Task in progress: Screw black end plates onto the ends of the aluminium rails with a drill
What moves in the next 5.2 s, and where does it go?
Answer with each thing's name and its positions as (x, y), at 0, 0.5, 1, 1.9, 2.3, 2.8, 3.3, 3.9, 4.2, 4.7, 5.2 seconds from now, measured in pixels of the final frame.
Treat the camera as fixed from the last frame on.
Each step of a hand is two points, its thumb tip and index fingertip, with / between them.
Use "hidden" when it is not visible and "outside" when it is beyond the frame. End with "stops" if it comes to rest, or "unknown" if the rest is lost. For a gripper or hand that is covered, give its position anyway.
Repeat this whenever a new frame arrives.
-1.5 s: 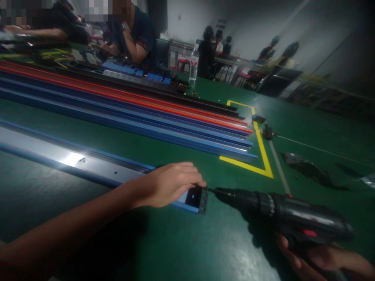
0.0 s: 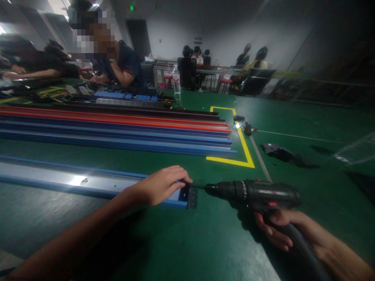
left hand: (183, 185)/(191, 185) (183, 185)/(191, 185) (182, 185)/(192, 185) (181, 184)/(192, 185) (181, 184)/(192, 185) (182, 183)/(195, 176) (182, 183)/(194, 178) (185, 184)/(186, 181) (185, 184)/(183, 185) (185, 184)/(184, 186) (183, 193)/(197, 182)

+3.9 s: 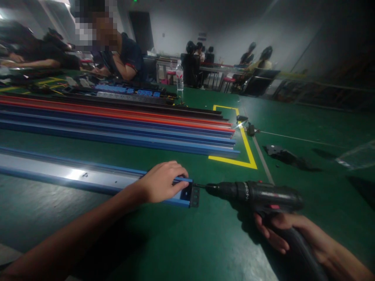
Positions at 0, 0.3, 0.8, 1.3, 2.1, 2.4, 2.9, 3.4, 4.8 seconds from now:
left hand: (188, 182)/(188, 179) (188, 182)/(185, 183) (188, 183)/(186, 184) (186, 192)/(200, 181) (186, 210)/(192, 196) (185, 210)/(198, 169) (187, 211)/(200, 170) (186, 211)/(200, 171) (188, 209)/(185, 184)

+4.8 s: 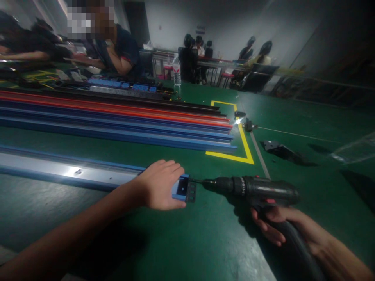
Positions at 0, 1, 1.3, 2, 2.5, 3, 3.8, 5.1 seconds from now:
left hand: (184, 204)/(181, 179) (184, 205)/(181, 181) (184, 205)/(181, 181) (183, 208)/(181, 181) (162, 204)/(172, 179) (165, 196)/(173, 175) stops

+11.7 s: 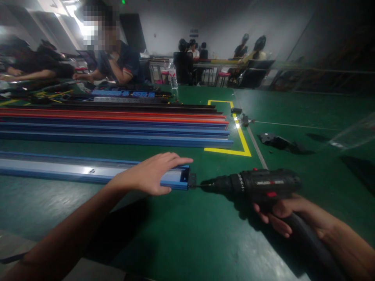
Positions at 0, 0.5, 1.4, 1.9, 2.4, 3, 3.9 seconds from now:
left hand: (172, 190)/(190, 163) (183, 190)/(191, 178) stops

